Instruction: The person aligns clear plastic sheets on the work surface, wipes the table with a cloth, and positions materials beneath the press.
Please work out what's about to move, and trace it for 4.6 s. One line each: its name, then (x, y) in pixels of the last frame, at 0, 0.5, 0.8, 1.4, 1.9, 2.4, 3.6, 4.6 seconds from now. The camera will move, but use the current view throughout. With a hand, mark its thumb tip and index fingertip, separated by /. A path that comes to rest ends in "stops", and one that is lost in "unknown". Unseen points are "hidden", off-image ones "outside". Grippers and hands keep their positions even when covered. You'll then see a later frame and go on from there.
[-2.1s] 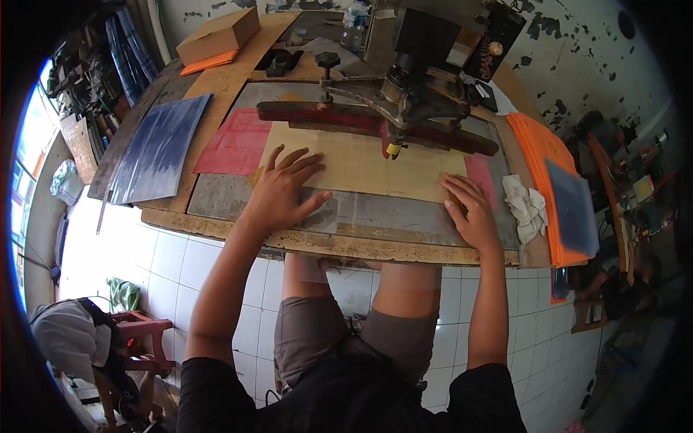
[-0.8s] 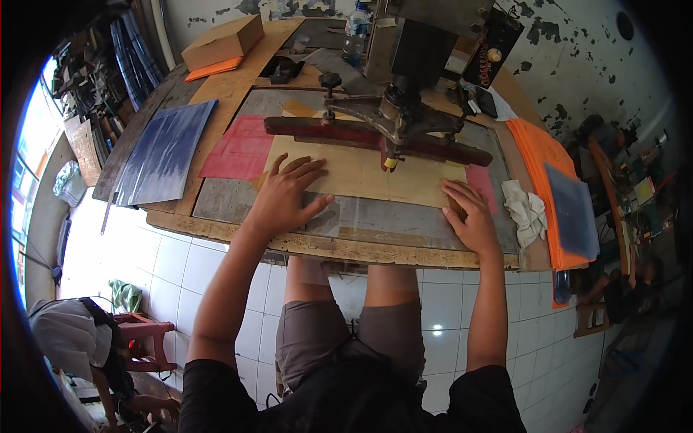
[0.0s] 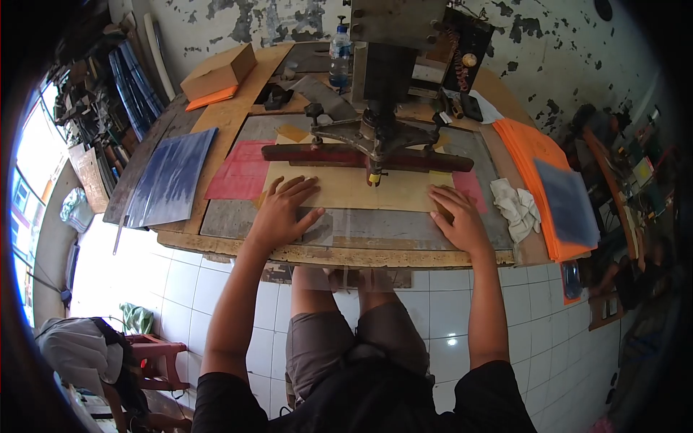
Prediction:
left hand: (320, 212)/(316, 188) (283, 252)/(274, 225) (288, 267)/(267, 249) (290, 260)/(268, 251) stops
right hand: (434, 214)/(432, 193) (458, 241)/(459, 225) (454, 271)/(463, 249) (454, 271)/(465, 249) unknown

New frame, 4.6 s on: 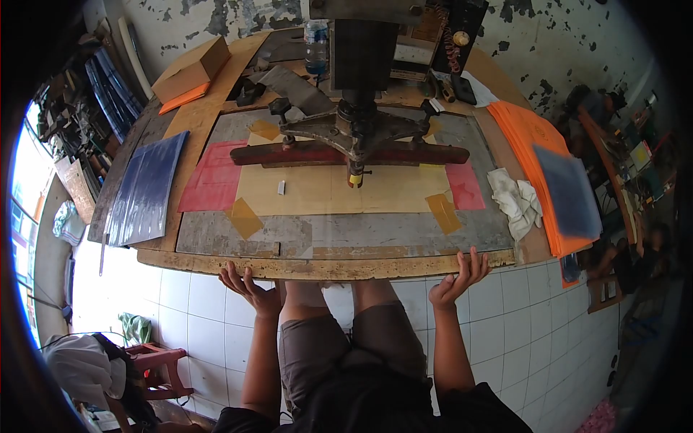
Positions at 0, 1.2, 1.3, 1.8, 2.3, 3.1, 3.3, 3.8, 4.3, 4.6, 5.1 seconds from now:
clear plastic sheet: (354, 228) (354, 228) (354, 228) (354, 228) (354, 228) (360, 210) (359, 210) (359, 212) (356, 213) stops

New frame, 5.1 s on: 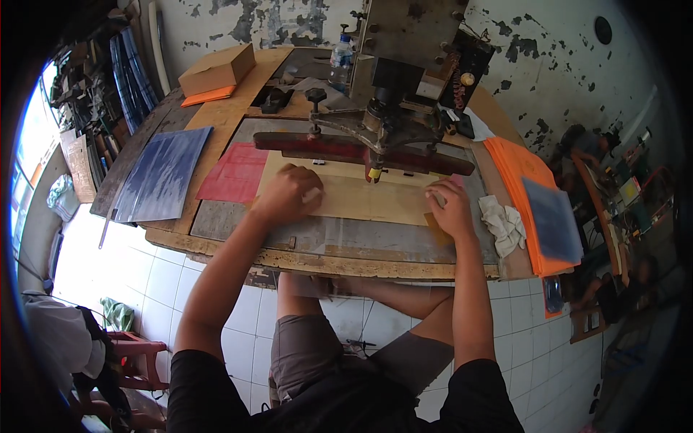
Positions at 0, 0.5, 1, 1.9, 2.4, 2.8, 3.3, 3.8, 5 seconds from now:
left hand: (318, 197)/(318, 190) (325, 209)/(328, 200) (324, 209)/(329, 192) (324, 206)/(329, 193) (325, 206)/(330, 191) (325, 206)/(330, 192) (308, 220)/(311, 206) (276, 270)/(258, 253) (281, 264)/(257, 255)
right hand: (428, 194)/(428, 193) (414, 202)/(415, 201) (415, 201)/(413, 195) (417, 200)/(415, 194) (418, 200)/(416, 193) (417, 200)/(416, 194) (427, 228)/(425, 224) (444, 243)/(445, 238) (446, 242)/(446, 238)

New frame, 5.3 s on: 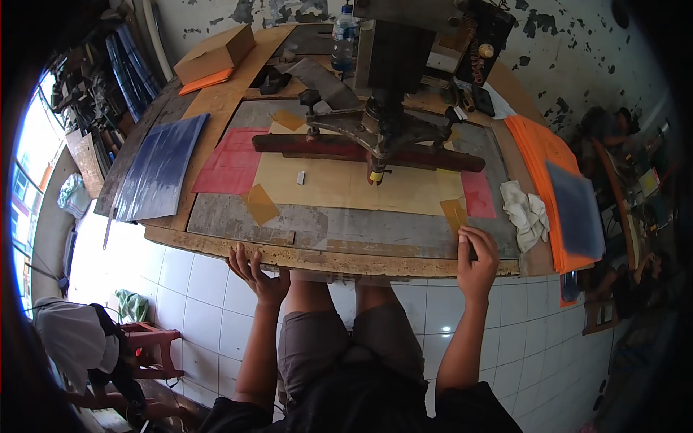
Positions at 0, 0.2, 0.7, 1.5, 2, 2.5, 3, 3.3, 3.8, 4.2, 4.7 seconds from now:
clear plastic sheet: (368, 219) (368, 219) (368, 219) (364, 225) (369, 276) (373, 247) (373, 218) stops
left hand: (283, 259)/(256, 251) (284, 259)/(256, 250) (281, 259)/(257, 250) (277, 263)/(259, 249) (273, 256)/(269, 240) (342, 263)/(338, 234) (329, 215)/(326, 185) (320, 210)/(320, 189) unknown
right hand: (463, 236)/(463, 232) (463, 237)/(463, 232) (410, 285)/(422, 258) (428, 275)/(414, 263) (425, 336)/(423, 319) (432, 279)/(443, 246) (430, 228)/(434, 202) (433, 225)/(439, 198) unknown

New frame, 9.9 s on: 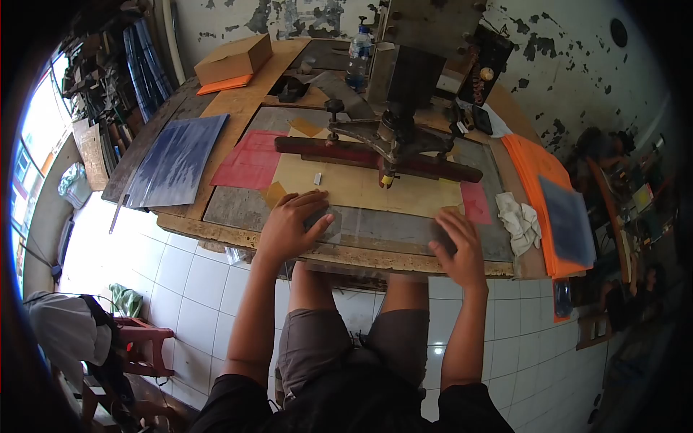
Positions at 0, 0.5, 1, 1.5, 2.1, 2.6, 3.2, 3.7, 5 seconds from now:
clear plastic sheet: (379, 218) (376, 224) (374, 261) (380, 243) (379, 233) (421, 187) (509, 83) (503, 102) (505, 152)
left hand: (330, 218)/(324, 204) (329, 219)/(325, 203) (328, 220)/(325, 201) (329, 228)/(330, 209) (333, 231)/(332, 213) (341, 170)/(340, 160) outside outside outside/(294, 11)
right hand: (429, 244)/(438, 219) (417, 268)/(405, 252) (414, 323)/(404, 314) (426, 275)/(433, 255) (420, 248)/(426, 229) (505, 170)/(501, 167) (628, 125)/(616, 114) (622, 136)/(608, 125) (643, 175)/(633, 162)

